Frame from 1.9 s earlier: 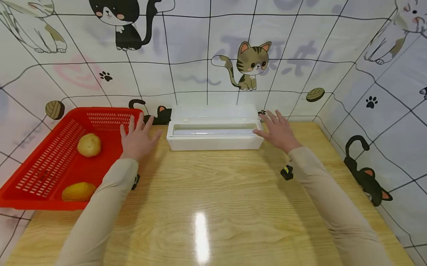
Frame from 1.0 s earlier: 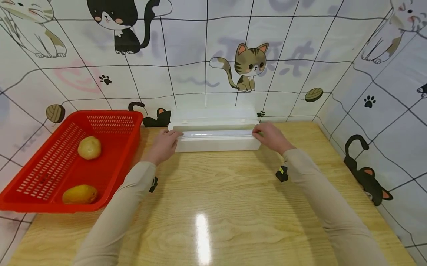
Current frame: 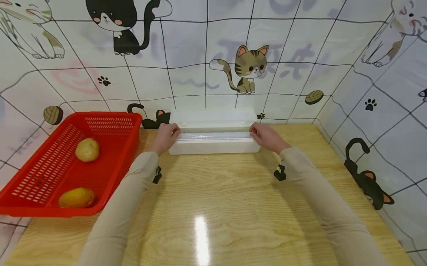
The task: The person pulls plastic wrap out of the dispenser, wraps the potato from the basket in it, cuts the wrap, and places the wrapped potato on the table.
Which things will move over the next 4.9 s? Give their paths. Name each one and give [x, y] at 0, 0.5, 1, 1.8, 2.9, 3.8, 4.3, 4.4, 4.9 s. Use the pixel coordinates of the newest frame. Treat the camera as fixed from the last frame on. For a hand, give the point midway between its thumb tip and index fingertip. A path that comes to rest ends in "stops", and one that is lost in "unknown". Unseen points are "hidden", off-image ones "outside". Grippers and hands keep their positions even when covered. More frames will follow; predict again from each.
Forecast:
clear plastic wrap sheet: [215, 135] [214, 131] [213, 127] [213, 124] [214, 118] [214, 113] [213, 108] [213, 107] [214, 102]
left hand: [182, 132] [180, 125] [179, 121] [177, 114] [174, 101] [170, 88] [168, 82] [168, 81] [165, 71]
right hand: [253, 134] [253, 124] [253, 119] [255, 113] [259, 101] [262, 91] [264, 83] [264, 81] [267, 71]

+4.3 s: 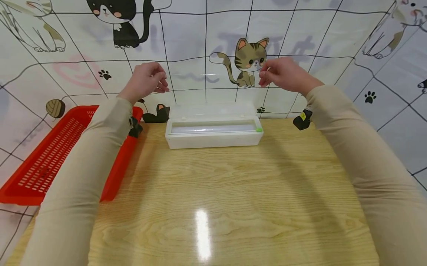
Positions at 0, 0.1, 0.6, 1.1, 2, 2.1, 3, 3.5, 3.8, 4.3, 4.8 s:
clear plastic wrap sheet: [213, 102] [213, 101] [214, 96] [214, 91] [213, 85] [213, 85] [213, 93] [211, 113] [212, 124] [213, 145] [216, 164]
left hand: [168, 76] [167, 75] [165, 65] [162, 55] [156, 40] [156, 39] [150, 64] [145, 98] [145, 115] [153, 151] [163, 187]
right hand: [263, 76] [264, 74] [267, 64] [269, 52] [274, 37] [274, 37] [280, 62] [282, 100] [284, 118] [280, 151] [273, 181]

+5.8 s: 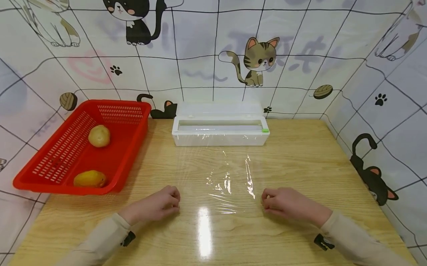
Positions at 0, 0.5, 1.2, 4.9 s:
left hand: [180, 213] [177, 213] [177, 202] unknown
right hand: [269, 212] [268, 215] [270, 208] [266, 203]

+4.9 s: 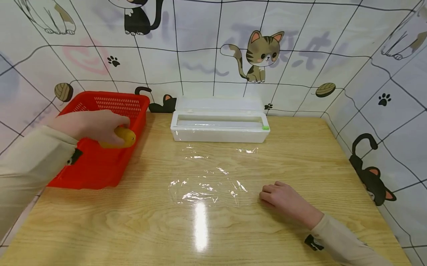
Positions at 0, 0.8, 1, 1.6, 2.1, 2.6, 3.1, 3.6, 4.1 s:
clear plastic wrap sheet: [218, 171] [217, 171] [217, 171] [218, 178] [218, 182] [219, 182] [217, 182] [217, 174] [219, 170]
oblong golden potato: hidden [186, 156] [199, 160] [217, 166] [220, 173] stops
right hand: [265, 202] [262, 201] [262, 201] [260, 200] [261, 200] [261, 200] [261, 200] [261, 198] [260, 184]

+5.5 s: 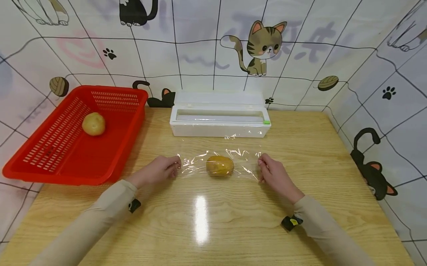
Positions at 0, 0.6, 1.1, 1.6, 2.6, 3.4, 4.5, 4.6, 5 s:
clear plastic wrap sheet: [220, 156] [220, 151] [221, 150] [221, 150] [219, 150] [221, 144] [221, 139] stops
oblong golden potato: [220, 166] [224, 164] [225, 163] [223, 164] [221, 165] [222, 158] [221, 148] stops
left hand: [181, 169] [185, 160] [189, 162] [185, 165] [185, 167] [220, 161] [220, 148] [220, 146] [223, 143]
right hand: [261, 163] [261, 158] [259, 164] [255, 167] [257, 165] [231, 160] [227, 150] [228, 149] [227, 145]

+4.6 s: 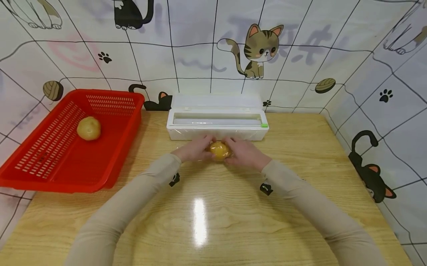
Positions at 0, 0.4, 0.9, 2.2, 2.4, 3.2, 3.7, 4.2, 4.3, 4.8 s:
clear plastic wrap sheet: [218, 146] [219, 144] [217, 144] [231, 143] [233, 143] [219, 146] stops
green slide cutter: [264, 125] [264, 125] [264, 125] [264, 125] [264, 125] [266, 125] [262, 127] [224, 125] [210, 124] [173, 122]
left hand: [218, 150] [221, 147] [217, 149] [226, 145] [229, 143] [264, 128] [262, 127] [223, 125] [210, 124] [173, 123]
right hand: [225, 152] [225, 148] [225, 150] [264, 127] [261, 129] stops

